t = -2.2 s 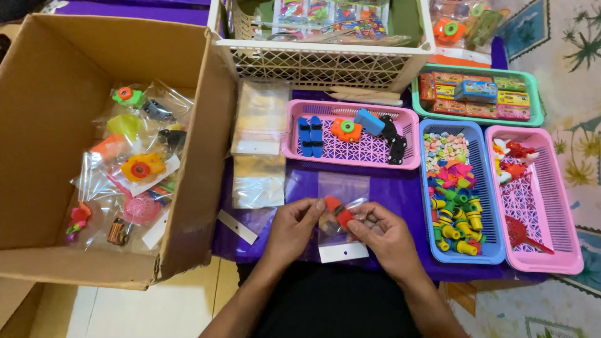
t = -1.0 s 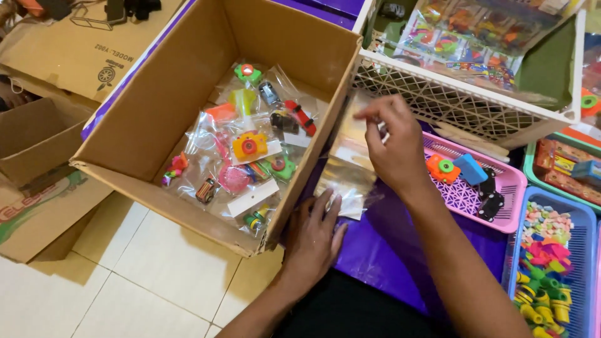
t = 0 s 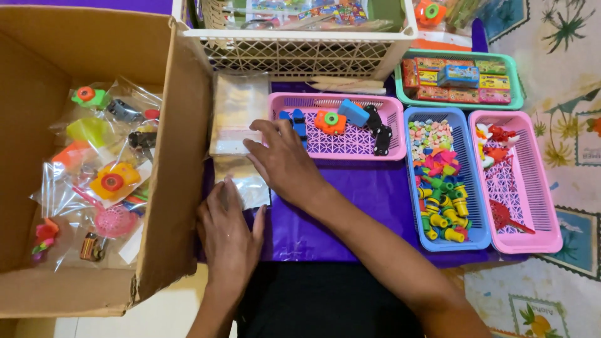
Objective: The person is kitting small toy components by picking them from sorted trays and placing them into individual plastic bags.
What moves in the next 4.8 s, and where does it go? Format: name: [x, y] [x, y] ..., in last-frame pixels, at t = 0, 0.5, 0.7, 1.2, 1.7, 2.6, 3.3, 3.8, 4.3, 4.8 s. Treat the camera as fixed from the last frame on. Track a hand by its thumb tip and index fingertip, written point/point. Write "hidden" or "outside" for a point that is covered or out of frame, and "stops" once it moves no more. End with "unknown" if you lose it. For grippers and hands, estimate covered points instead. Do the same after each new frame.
small clear plastic bag: hidden hidden hidden hidden hidden [232, 124] [283, 127] [336, 212] [347, 211] [345, 210]
left hand: [262, 207]/[227, 178] [262, 208]/[232, 178] [261, 207]/[236, 178] [265, 201]/[241, 171] [258, 192]/[231, 161] [252, 182]/[227, 154] [253, 176]/[233, 144] [339, 231]/[334, 188] [332, 208]/[330, 190] [333, 209]/[331, 198]
right hand: [249, 154]/[248, 141] [248, 153]/[245, 147] [249, 149]/[246, 142] [241, 143]/[236, 131] [240, 149]/[243, 145] [240, 145]/[242, 139] [295, 123]/[293, 126] [357, 194]/[355, 195] [378, 202]/[377, 200] [363, 212]/[361, 206]

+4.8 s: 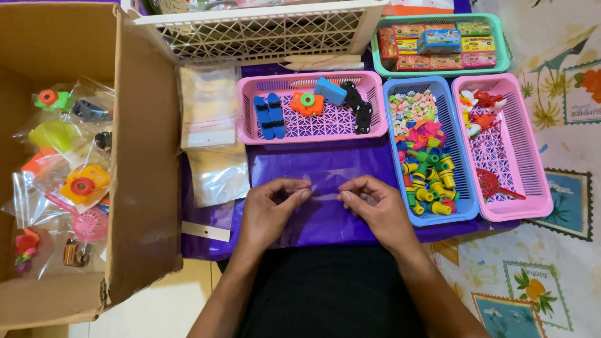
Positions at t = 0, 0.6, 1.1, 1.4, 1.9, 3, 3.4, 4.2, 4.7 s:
small clear plastic bag: [325, 192] [322, 198] [324, 201] [325, 198] [322, 200] [291, 193] [305, 194] stops
left hand: [312, 192]/[309, 181] [309, 191]/[310, 188] [309, 191]/[310, 187] [310, 195]/[310, 188] [307, 202]/[310, 199] [297, 185]/[281, 150] [307, 186]/[303, 151] [330, 203]/[336, 191] [311, 184]/[305, 166]
right hand: [343, 193]/[341, 186] [349, 190]/[344, 184] [351, 190]/[343, 188] [344, 194]/[344, 185] [338, 208]/[332, 199] [311, 221]/[293, 208] [316, 229]/[299, 199] [317, 225]/[299, 193] [317, 230]/[294, 207]

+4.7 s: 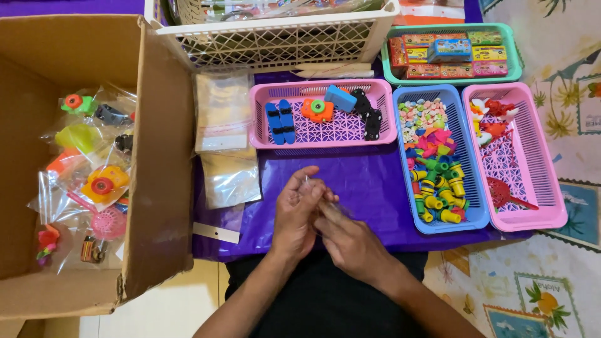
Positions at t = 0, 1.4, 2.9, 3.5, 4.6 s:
small clear plastic bag: [314, 195] [323, 199] [331, 176] [324, 171] [324, 171]
toy stamp with dark picture sticker: hidden hidden hidden [440, 201] [392, 214]
left hand: [321, 187]/[316, 170] [319, 220]/[322, 179] [340, 211]/[330, 178] [388, 234]/[397, 225] [399, 227]/[403, 204]
right hand: [326, 234]/[304, 209] [363, 215]/[340, 200] [461, 182]/[461, 153] [439, 209]/[442, 197] [400, 213]/[396, 194]

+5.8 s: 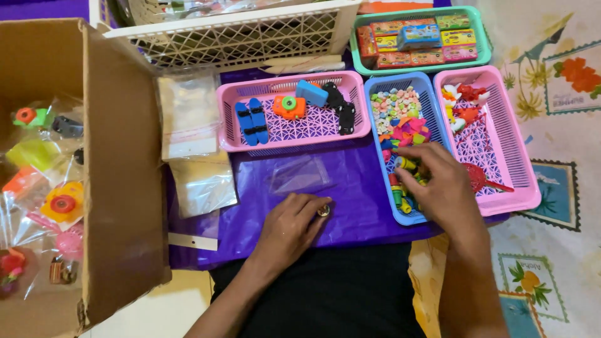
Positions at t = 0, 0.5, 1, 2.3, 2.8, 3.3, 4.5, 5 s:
toy stamp with dark picture sticker: [323, 210] [302, 189] stops
yellow toy stamp body: [407, 164] [356, 193] [340, 199] [318, 217] [320, 215] [317, 218] stops
yellow stamp cap with blue sticker: hidden [355, 192] [339, 198] hidden [322, 216] [320, 221] [323, 220] [326, 220]
left hand: [325, 215]/[331, 200] [300, 198]/[307, 175] [309, 226]/[301, 207] [319, 213]/[310, 180] [314, 212]/[295, 173] [318, 219]/[291, 176] [315, 222]/[287, 164] [322, 229]/[283, 167]
right hand: [397, 172]/[396, 152] [355, 198]/[351, 178] [340, 205]/[337, 184] [319, 218]/[318, 209] [313, 222]/[319, 204] [329, 215]/[317, 210] [335, 210]/[322, 209] [321, 230]/[319, 210]

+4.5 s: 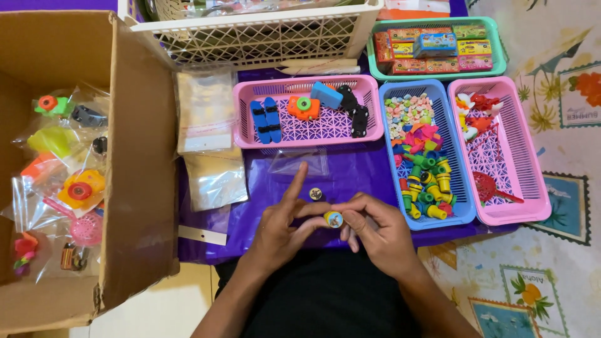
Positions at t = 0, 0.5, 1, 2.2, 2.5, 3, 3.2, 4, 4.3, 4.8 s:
yellow stamp cap with blue sticker: [335, 221] [339, 221] [346, 217] [348, 220] [344, 215] stops
left hand: [327, 222]/[303, 164] [335, 230]/[301, 167] [340, 228]/[334, 215] [338, 225]/[340, 213] [335, 225]/[330, 209] [337, 223]/[332, 204] [334, 220]/[335, 212] [338, 221]/[335, 207] [337, 221]/[335, 210] [333, 223]/[330, 207]
right hand: [347, 211]/[334, 210] [333, 231]/[333, 210] [342, 224]/[344, 208] [342, 225]/[344, 208] [358, 210]/[343, 202] [344, 219]/[342, 201] stops

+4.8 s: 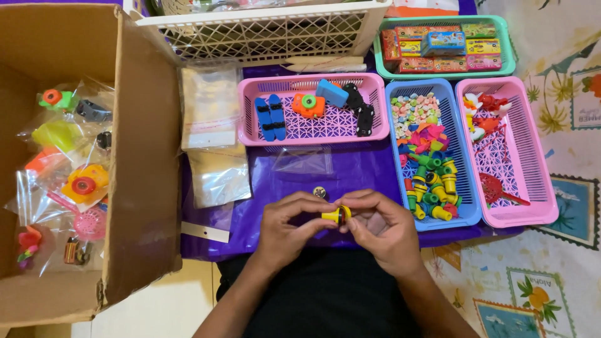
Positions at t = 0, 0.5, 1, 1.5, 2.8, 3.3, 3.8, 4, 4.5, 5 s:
left hand: [337, 222]/[334, 207] [324, 211]/[335, 203] [323, 218]/[336, 210] [323, 219]/[338, 214] [331, 217]/[328, 202] stops

